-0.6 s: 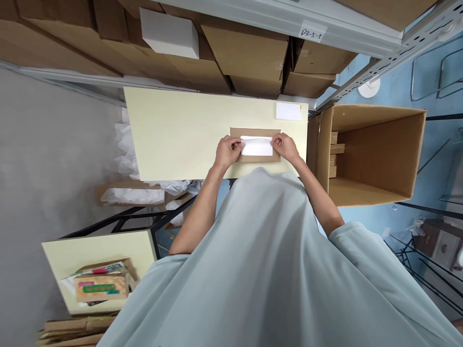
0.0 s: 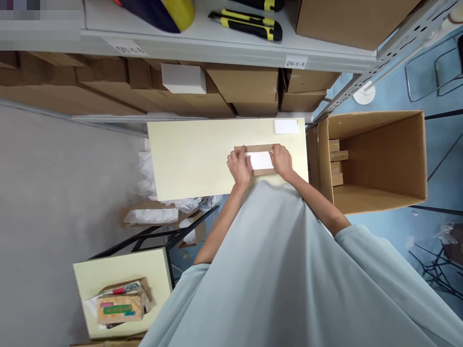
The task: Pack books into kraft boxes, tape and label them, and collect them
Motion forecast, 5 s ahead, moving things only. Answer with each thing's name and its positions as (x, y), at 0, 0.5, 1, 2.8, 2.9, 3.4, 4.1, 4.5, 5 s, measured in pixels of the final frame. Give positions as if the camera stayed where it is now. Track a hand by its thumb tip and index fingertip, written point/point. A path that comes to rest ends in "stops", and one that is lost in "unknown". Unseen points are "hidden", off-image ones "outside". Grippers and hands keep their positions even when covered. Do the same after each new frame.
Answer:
white shipping label: (260, 160) (261, 160) (257, 162) (380, 177) (388, 176) (359, 166) (346, 141) hidden hidden
small taped kraft box: (258, 160) (258, 160) (258, 160) (373, 186) (381, 184) (355, 175) (333, 146) hidden hidden
left hand: (251, 155)/(246, 146) (257, 168)/(250, 153) (244, 170)/(230, 160) (354, 200)/(341, 190) (365, 200)/(352, 189) (350, 182)/(345, 180) (336, 156)/(334, 150) (288, 197)/(281, 186) (144, 293)/(135, 278)
right hand: (269, 153)/(270, 148) (270, 164)/(268, 151) (281, 168)/(285, 155) (386, 208)/(387, 195) (394, 202)/(393, 193) (364, 175)/(362, 174) (340, 157)/(336, 157) (342, 170)/(336, 166) (148, 270)/(162, 250)

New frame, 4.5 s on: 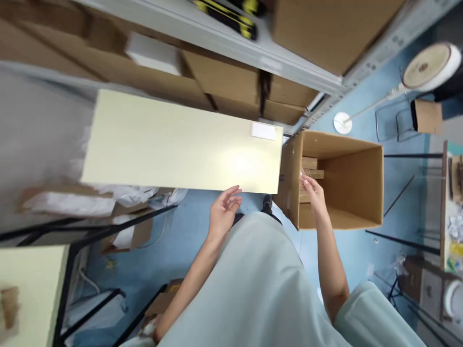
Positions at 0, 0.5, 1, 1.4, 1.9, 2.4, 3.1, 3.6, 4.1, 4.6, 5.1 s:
orange book with green title panel: outside outside outside outside outside outside (34, 194) (75, 159) (54, 112) (60, 124) (89, 113)
left hand: (242, 200)/(239, 187) outside outside outside outside outside outside outside/(3, 164) outside outside outside/(30, 102)
right hand: (304, 180)/(301, 177) outside/(20, 242) outside outside outside outside outside/(15, 209) outside/(70, 160) outside/(3, 124) outside/(24, 105) outside/(70, 97)

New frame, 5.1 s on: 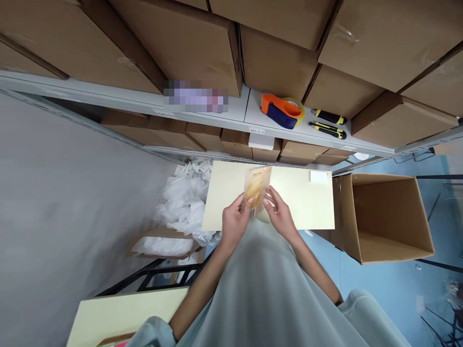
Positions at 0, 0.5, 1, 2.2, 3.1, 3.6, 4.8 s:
orange book with green title panel: (257, 190) (263, 202) (260, 202) (248, 201) (258, 204) (254, 200) (285, 197)
left hand: (255, 198)/(256, 195) (252, 200)/(251, 194) (252, 206)/(253, 202) (239, 208)/(242, 199) (245, 210)/(250, 204) (250, 206)/(251, 199) (275, 208)/(272, 194)
right hand: (262, 201)/(265, 187) (273, 198)/(268, 195) (275, 198)/(277, 186) (267, 197)/(270, 185) (271, 205)/(266, 199) (270, 202)/(275, 185) (286, 197)/(279, 197)

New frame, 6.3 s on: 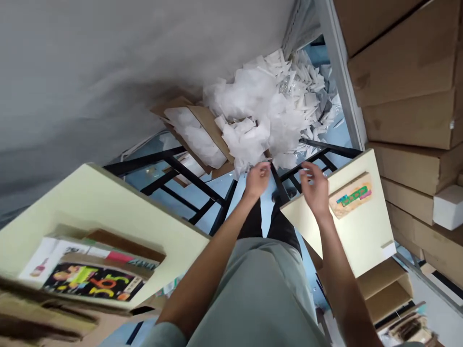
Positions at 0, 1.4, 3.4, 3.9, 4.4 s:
translucent white foam wrap sheet: hidden hidden (392, 253) (370, 240) (377, 241)
left hand: (269, 171)/(272, 167) (251, 135)/(252, 129) unknown

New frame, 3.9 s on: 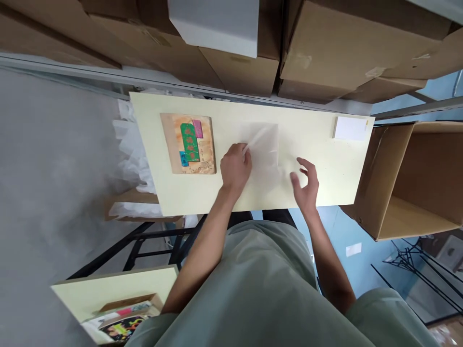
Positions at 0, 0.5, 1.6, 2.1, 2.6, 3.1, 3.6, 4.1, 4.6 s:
orange book with green title panel: (189, 145) (189, 145) (189, 145) (189, 145) (183, 147) (244, 170) (249, 162) stops
translucent white foam wrap sheet: (260, 159) (257, 155) (275, 164) (275, 164) (275, 164) (275, 164) (275, 164) (293, 165) (240, 161)
left hand: (247, 151)/(250, 148) (234, 145)/(239, 152) (273, 161)/(259, 143) (241, 158)/(224, 139) (176, 153)/(171, 158) (231, 174)/(232, 175) (231, 169)/(231, 165) (271, 173)/(271, 169) (229, 163)/(227, 169)
right hand: (285, 173)/(288, 159) (283, 167)/(276, 157) (273, 161)/(278, 145) (275, 166)/(283, 147) (196, 166)/(198, 157) (260, 171)/(263, 166) (285, 165)/(285, 162) (308, 175)/(307, 178) (243, 186)/(241, 183)

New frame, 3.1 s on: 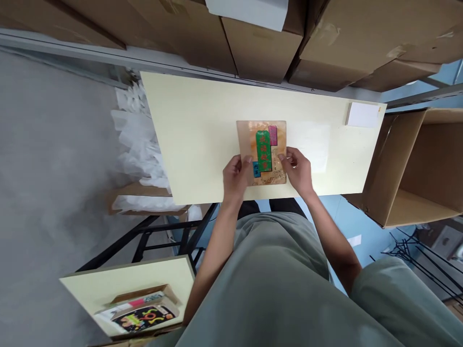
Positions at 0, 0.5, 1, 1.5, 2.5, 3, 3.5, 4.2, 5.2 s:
orange book with green title panel: (263, 152) (262, 147) (265, 146) (264, 146) (267, 150) (270, 156) (211, 147) (183, 115) (193, 118)
translucent white foam wrap sheet: (297, 148) (297, 148) (310, 148) (260, 142) (268, 147) (272, 154) (206, 144) (177, 111) (193, 118)
left hand: (250, 156)/(249, 159) (245, 155)/(244, 151) (286, 157)/(285, 154) (244, 148)/(242, 154) (242, 150)/(244, 149) (255, 161)/(252, 155) (188, 149)/(196, 144) (157, 124)/(164, 119) (148, 308)/(158, 302)
right hand: (278, 154)/(279, 150) (298, 151)/(297, 148) (322, 160)/(320, 163) (261, 168)/(258, 167) (270, 151)/(265, 150) (280, 152)/(266, 150) (212, 134)/(212, 128) (184, 113)/(204, 94) (157, 277)/(164, 225)

